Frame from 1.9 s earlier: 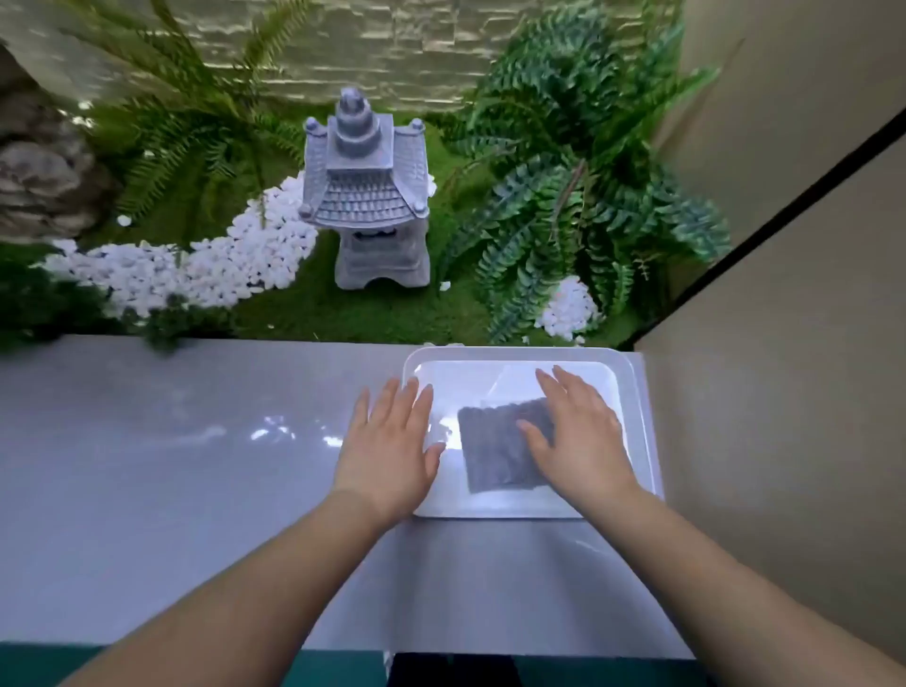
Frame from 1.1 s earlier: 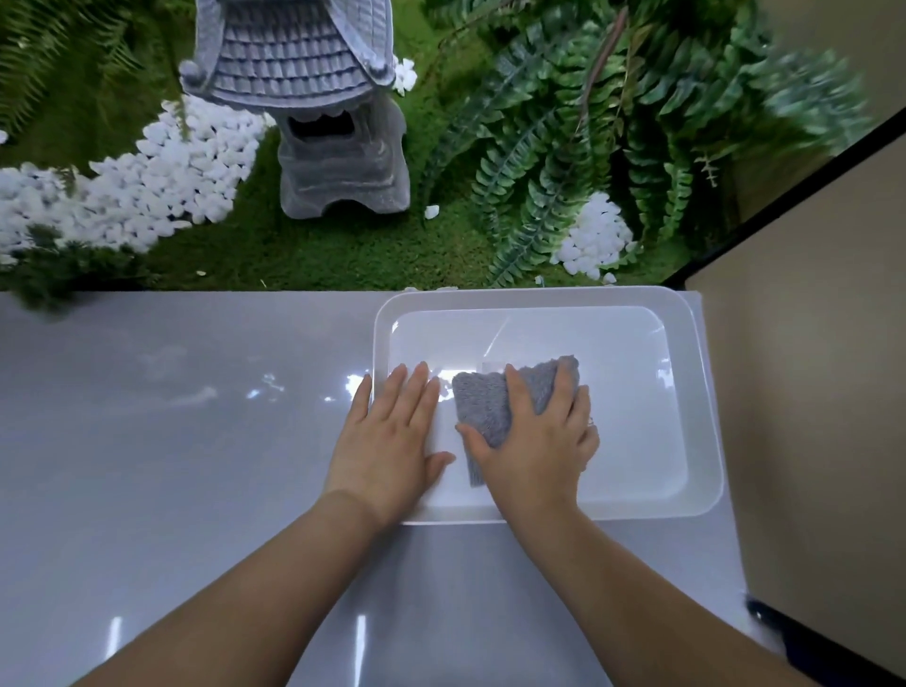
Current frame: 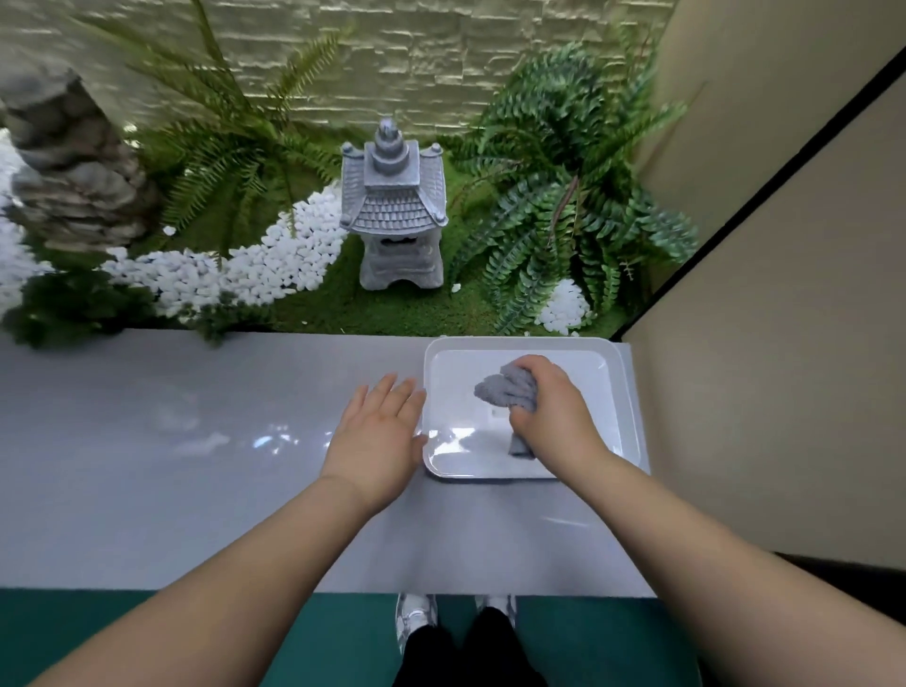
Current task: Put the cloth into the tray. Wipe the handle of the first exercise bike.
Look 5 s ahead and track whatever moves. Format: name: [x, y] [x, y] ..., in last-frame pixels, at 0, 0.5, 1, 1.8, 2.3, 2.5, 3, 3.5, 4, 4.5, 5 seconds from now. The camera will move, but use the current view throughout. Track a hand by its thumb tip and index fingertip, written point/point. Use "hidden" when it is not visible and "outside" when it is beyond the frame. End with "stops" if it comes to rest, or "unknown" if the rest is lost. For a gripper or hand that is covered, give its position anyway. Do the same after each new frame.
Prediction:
gray cloth: [515, 397] [489, 446] outside hidden hidden hidden hidden hidden hidden hidden hidden
left hand: [427, 423]/[423, 376] [376, 525]/[348, 465] outside unknown
right hand: [530, 409]/[507, 372] [487, 442]/[475, 405] outside/[331, 669] unknown

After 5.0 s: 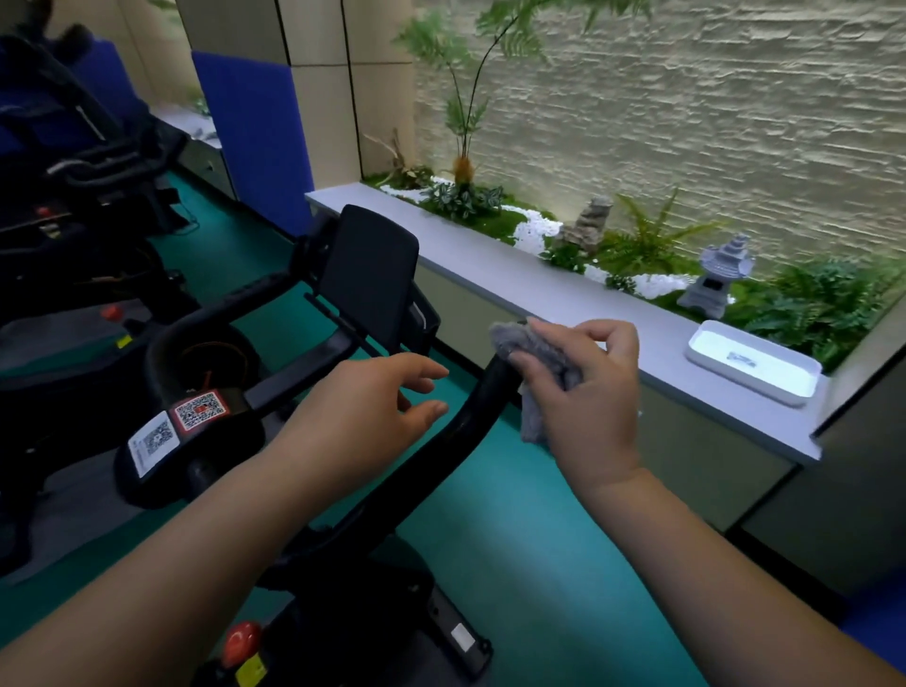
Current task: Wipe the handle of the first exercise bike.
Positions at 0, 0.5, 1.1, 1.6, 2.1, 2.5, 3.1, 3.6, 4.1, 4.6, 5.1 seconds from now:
gray cloth: [538, 360] [534, 364] [504, 410] [519, 381] [508, 354] [517, 342] [458, 439] [406, 507] [402, 489] [381, 514] [263, 574]
left hand: [445, 403]/[447, 363] [437, 405]/[475, 352] [423, 360]/[446, 300] [419, 373]/[447, 303] [421, 370]/[446, 303] [420, 369]/[445, 299] [410, 368]/[438, 303] [381, 418]/[416, 344] [245, 441]/[269, 404] [171, 403]/[207, 386] [181, 417]/[216, 396]
right hand: [518, 352]/[534, 317] [517, 345]/[538, 314] [483, 404]/[502, 362] [495, 369]/[520, 342] [488, 338]/[506, 320] [497, 320]/[514, 306] [440, 424]/[446, 400] [383, 482]/[387, 457] [375, 468]/[383, 456] [355, 493]/[371, 475] [246, 545]/[260, 524]

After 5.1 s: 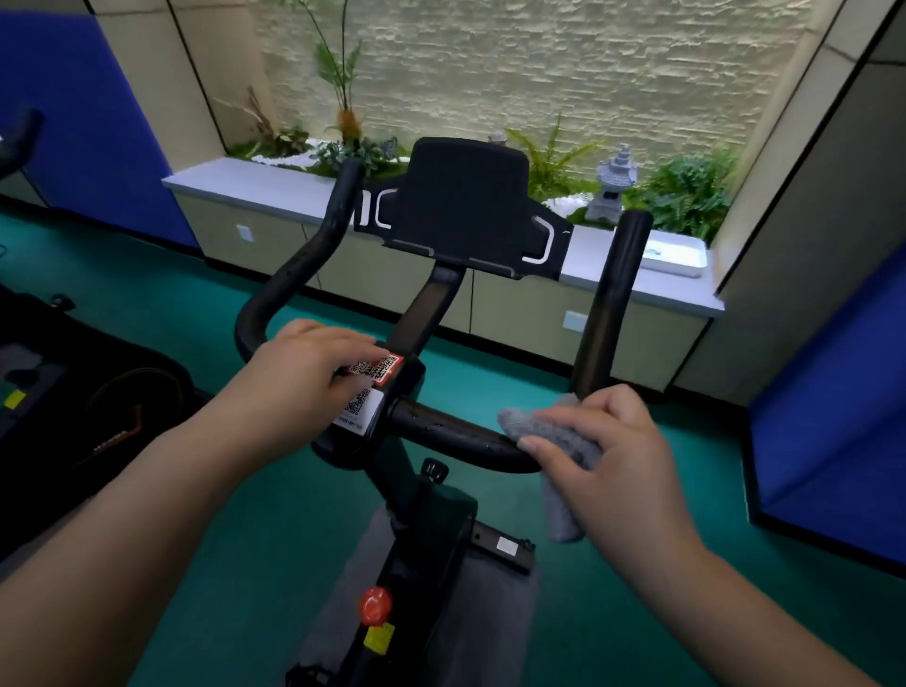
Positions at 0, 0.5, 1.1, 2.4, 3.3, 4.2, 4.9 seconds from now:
gray cloth: [559, 448] [560, 430] [494, 447] [462, 441] [437, 433] [426, 511] [441, 400]
right hand: [525, 437]/[530, 416] [527, 420]/[536, 398] [487, 447]/[493, 411] [440, 453]/[456, 420] [414, 447]/[431, 413] [418, 453]/[393, 456] [404, 401]/[430, 401]

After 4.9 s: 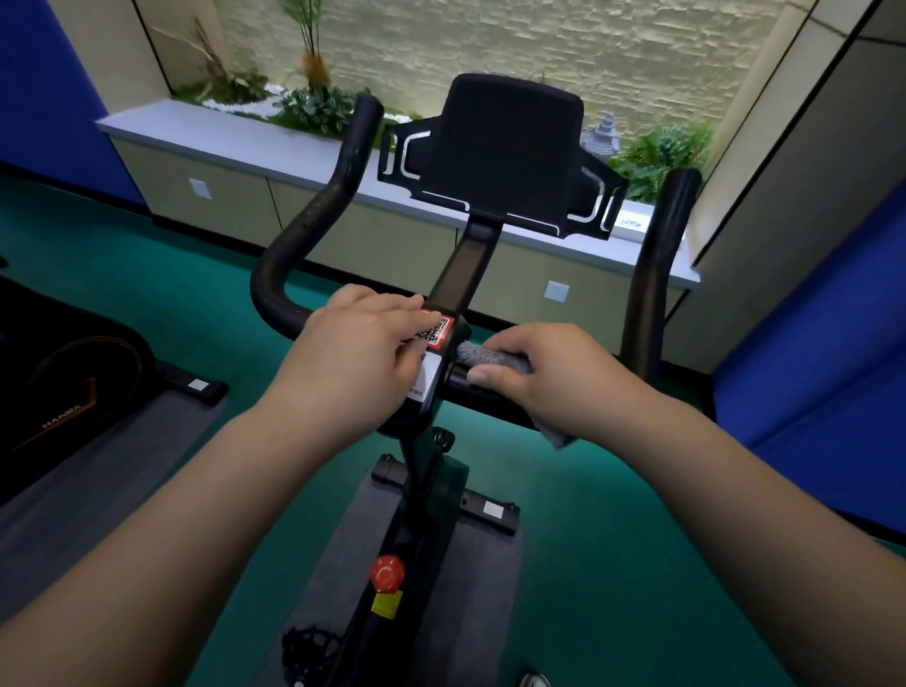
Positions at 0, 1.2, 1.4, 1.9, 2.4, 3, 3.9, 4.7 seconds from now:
gray cloth: [501, 363] [579, 382] [547, 375] [592, 389] [625, 292] [625, 270] [657, 175] [689, 177]
left hand: [417, 338]/[433, 315] [430, 335]/[441, 316] [431, 335]/[440, 318] [451, 344]/[449, 313] [449, 337]/[449, 315] [459, 326]/[455, 311] [561, 244]/[564, 192] [603, 217]/[614, 162]
right hand: [466, 363]/[485, 364] [550, 394]/[578, 381] [528, 388]/[554, 376] [591, 381]/[585, 397] [623, 298]/[617, 297] [627, 275]/[631, 270] [662, 164]/[648, 171] [693, 131]/[653, 158]

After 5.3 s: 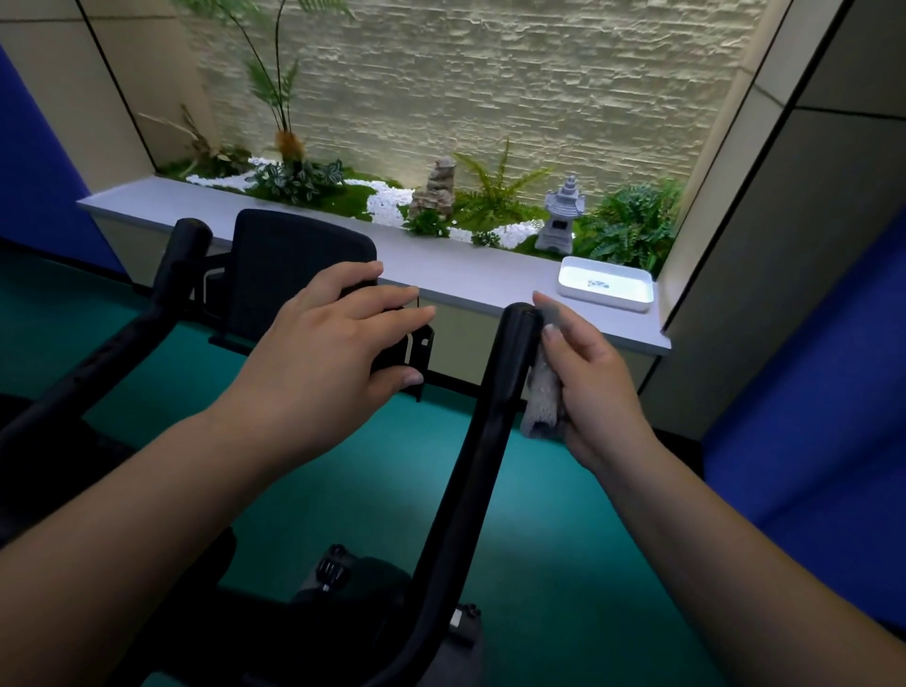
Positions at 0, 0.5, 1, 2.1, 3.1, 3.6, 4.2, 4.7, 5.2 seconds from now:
gray cloth: [545, 385] [532, 425] [523, 448] [494, 421] [471, 445] [467, 454] [427, 563] [393, 641] outside
left hand: [415, 374]/[423, 305] [416, 374]/[424, 305] [414, 373]/[423, 305] [415, 372]/[424, 304] [420, 368]/[431, 303] [420, 369]/[431, 304] [395, 393]/[421, 320] [276, 495]/[308, 440] [165, 570]/[203, 519]
right hand: [543, 329]/[530, 297] [525, 375]/[530, 332] [522, 384]/[501, 382] [506, 381]/[496, 370] [472, 383]/[479, 397] [478, 390]/[483, 411] [454, 461]/[449, 499] [438, 526]/[419, 560] [372, 621]/[384, 623]

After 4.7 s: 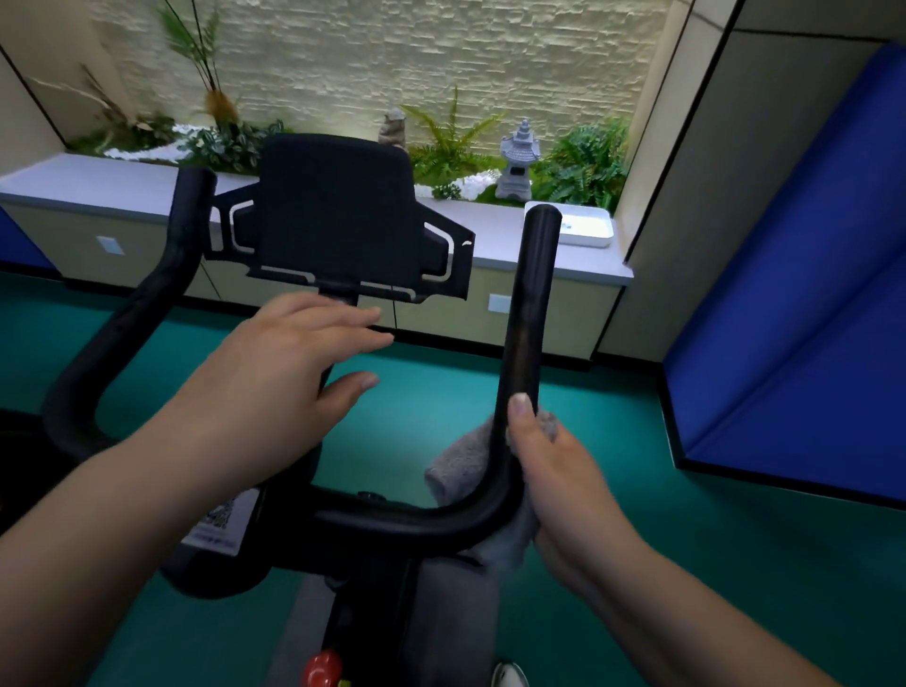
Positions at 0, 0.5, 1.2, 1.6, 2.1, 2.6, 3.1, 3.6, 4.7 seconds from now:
gray cloth: [486, 489] [448, 546] [417, 536] [433, 570] [384, 609] [302, 617] [347, 453] [316, 494] [443, 451]
left hand: [373, 379]/[384, 337] [290, 451]/[303, 416] [265, 458]/[283, 424] [259, 466]/[286, 425] [254, 470]/[283, 421] [249, 470]/[284, 422] [260, 462]/[284, 419] [248, 474]/[287, 421] [253, 464]/[292, 419]
right hand: [509, 392]/[491, 429] [476, 463]/[474, 478] [449, 474]/[490, 460] [443, 522]/[458, 483] [373, 549]/[391, 541] [307, 537]/[319, 549] [316, 458]/[311, 387] [262, 527]/[326, 485] [409, 448]/[450, 433]

